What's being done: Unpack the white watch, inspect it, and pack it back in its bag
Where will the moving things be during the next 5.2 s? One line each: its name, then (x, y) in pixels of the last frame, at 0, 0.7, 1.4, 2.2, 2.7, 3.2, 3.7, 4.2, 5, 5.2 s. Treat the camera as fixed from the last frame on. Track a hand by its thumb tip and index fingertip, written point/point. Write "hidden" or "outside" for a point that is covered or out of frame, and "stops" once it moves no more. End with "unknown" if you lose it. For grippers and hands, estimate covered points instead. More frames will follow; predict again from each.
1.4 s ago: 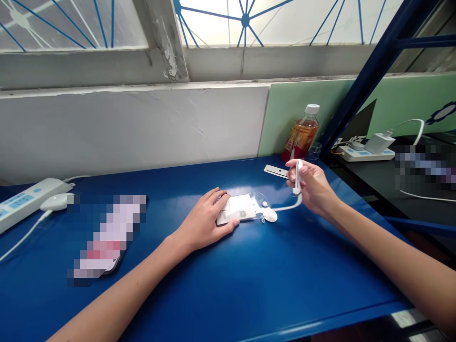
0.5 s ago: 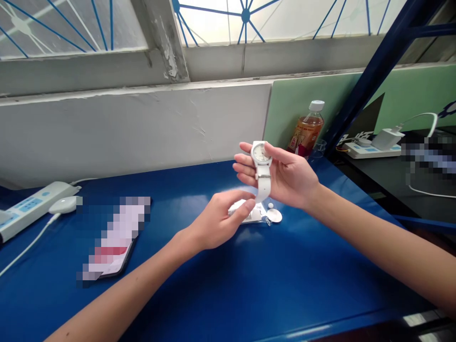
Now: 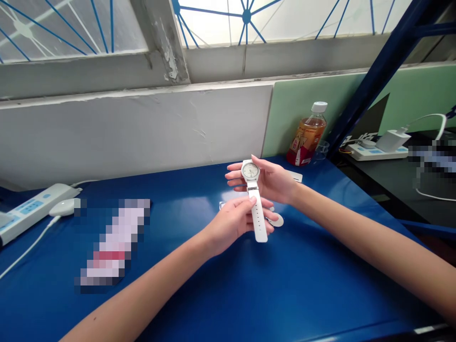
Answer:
white wristwatch: (252, 184) (250, 185) (249, 183) (253, 180) (252, 183) (253, 185) (252, 185) (254, 173) (248, 182) (247, 182)
left hand: (262, 197)/(273, 208) (256, 198)/(268, 207) (255, 195)/(266, 204) (262, 198)/(274, 210) (262, 203)/(277, 211) (262, 204)/(278, 213) (260, 203)/(276, 212) (277, 217)/(274, 195) (259, 192)/(258, 192) (260, 192)/(262, 195)
right hand: (250, 158)/(231, 169) (248, 160)/(227, 169) (251, 162)/(228, 167) (243, 166)/(228, 167) (245, 160)/(227, 165) (245, 160)/(226, 169) (246, 160)/(226, 168) (258, 149)/(238, 152) (241, 163)/(238, 170) (240, 166)/(237, 175)

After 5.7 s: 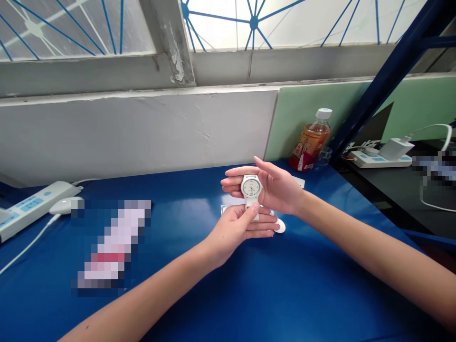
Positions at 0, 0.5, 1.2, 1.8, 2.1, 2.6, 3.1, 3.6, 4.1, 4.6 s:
white wristwatch: (251, 191) (257, 195) (256, 193) (244, 187) (265, 212) (272, 204) (277, 204) (272, 209) (273, 213) (267, 213)
clear plastic bag with white card and round tag: (239, 213) (239, 213) (239, 213) (239, 213) (239, 213) (251, 219) stops
left hand: (265, 201)/(272, 214) (267, 207)/(279, 222) (265, 205)/(279, 219) (250, 200)/(252, 207) (252, 218)/(259, 208) (260, 237)/(256, 203) (258, 230)/(257, 207) (260, 232)/(259, 208) stops
right hand: (251, 159)/(230, 175) (251, 159)/(224, 178) (253, 157)/(226, 177) (260, 173)/(250, 176) (276, 205)/(267, 205) (284, 195)/(277, 197) (288, 197)/(282, 200) (277, 207)/(272, 204) (282, 219)/(269, 210) (278, 217)/(266, 212)

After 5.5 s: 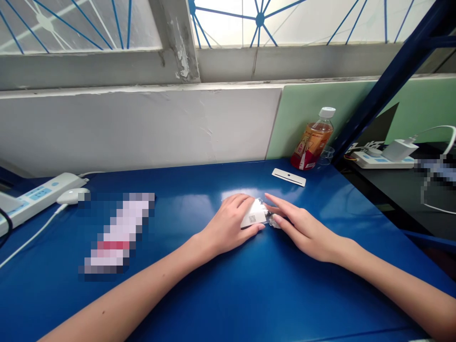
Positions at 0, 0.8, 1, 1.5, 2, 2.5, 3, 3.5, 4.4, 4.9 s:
left hand: (263, 226)/(259, 205) (262, 229)/(257, 201) (254, 221)/(253, 201) (259, 225)/(255, 202) stops
right hand: (276, 218)/(264, 195) (277, 208)/(269, 200) (276, 209)/(266, 199) (272, 223)/(258, 209) (272, 223)/(258, 214) (274, 217)/(259, 212) (273, 214)/(261, 210) (272, 208)/(264, 209) (272, 220)/(262, 209) (273, 221)/(258, 209)

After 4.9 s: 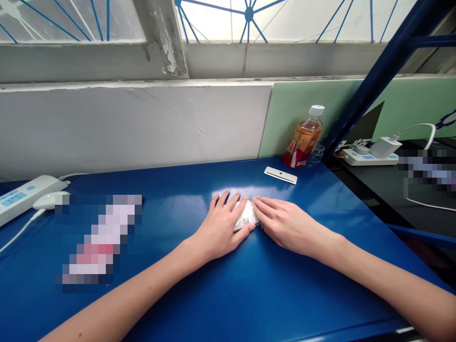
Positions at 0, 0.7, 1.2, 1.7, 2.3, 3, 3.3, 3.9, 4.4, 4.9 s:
white wristwatch: hidden hidden hidden hidden hidden hidden hidden (266, 205) (257, 210) (258, 209)
clear plastic bag with white card and round tag: (245, 215) (246, 216) (246, 215) (246, 215) (245, 215) (251, 213) (253, 216) (266, 214) (260, 217) (258, 216)
left hand: (252, 225)/(247, 200) (252, 226)/(247, 200) (253, 225)/(247, 200) (252, 226)/(246, 200) (253, 227)/(247, 200) (256, 228)/(252, 200) (256, 232)/(260, 202) (247, 216)/(247, 188) (255, 237)/(250, 199) (249, 238)/(247, 194)
right hand: (264, 221)/(250, 208) (262, 225)/(249, 212) (263, 212)/(251, 215) (263, 224)/(251, 209) (261, 227)/(251, 208) (269, 206)/(253, 198) (269, 209)/(257, 201) (272, 191)/(268, 189) (266, 214)/(258, 193) (277, 239)/(260, 189)

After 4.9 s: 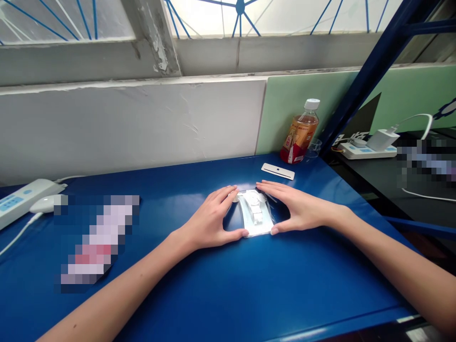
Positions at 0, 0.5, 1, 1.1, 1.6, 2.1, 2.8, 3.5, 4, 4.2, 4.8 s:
left hand: (246, 235)/(243, 191) (246, 236)/(240, 190) (246, 236)/(239, 189) (246, 236)/(240, 190) (246, 237)/(242, 193) (248, 242)/(238, 190) (234, 212)/(236, 192) (237, 229)/(236, 195) (241, 236)/(235, 197) (241, 240)/(234, 197) (241, 239)/(237, 195)
right hand: (274, 235)/(256, 186) (272, 236)/(257, 185) (272, 236)/(256, 185) (271, 236)/(257, 185) (272, 235)/(258, 185) (271, 235)/(257, 185) (268, 202)/(274, 204) (271, 222)/(257, 186) (273, 228)/(255, 190) stops

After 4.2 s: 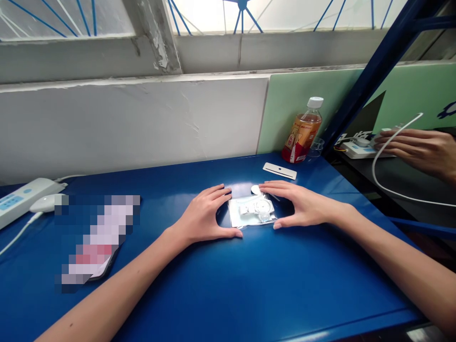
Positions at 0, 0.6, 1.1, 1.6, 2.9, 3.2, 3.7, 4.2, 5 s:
left hand: (243, 240)/(236, 197) (243, 239)/(239, 195) (240, 219)/(238, 198) (234, 213)/(233, 182) (244, 233)/(236, 194) (242, 232)/(236, 198) (241, 233)/(241, 196) (241, 232)/(241, 195) (244, 230)/(244, 199)
right hand: (276, 230)/(258, 189) (274, 228)/(258, 190) (272, 220)/(256, 198) (269, 199)/(265, 193) (274, 229)/(259, 189) (275, 231)/(261, 189) (274, 232)/(258, 190) (273, 231)/(257, 189) (263, 224)/(255, 195)

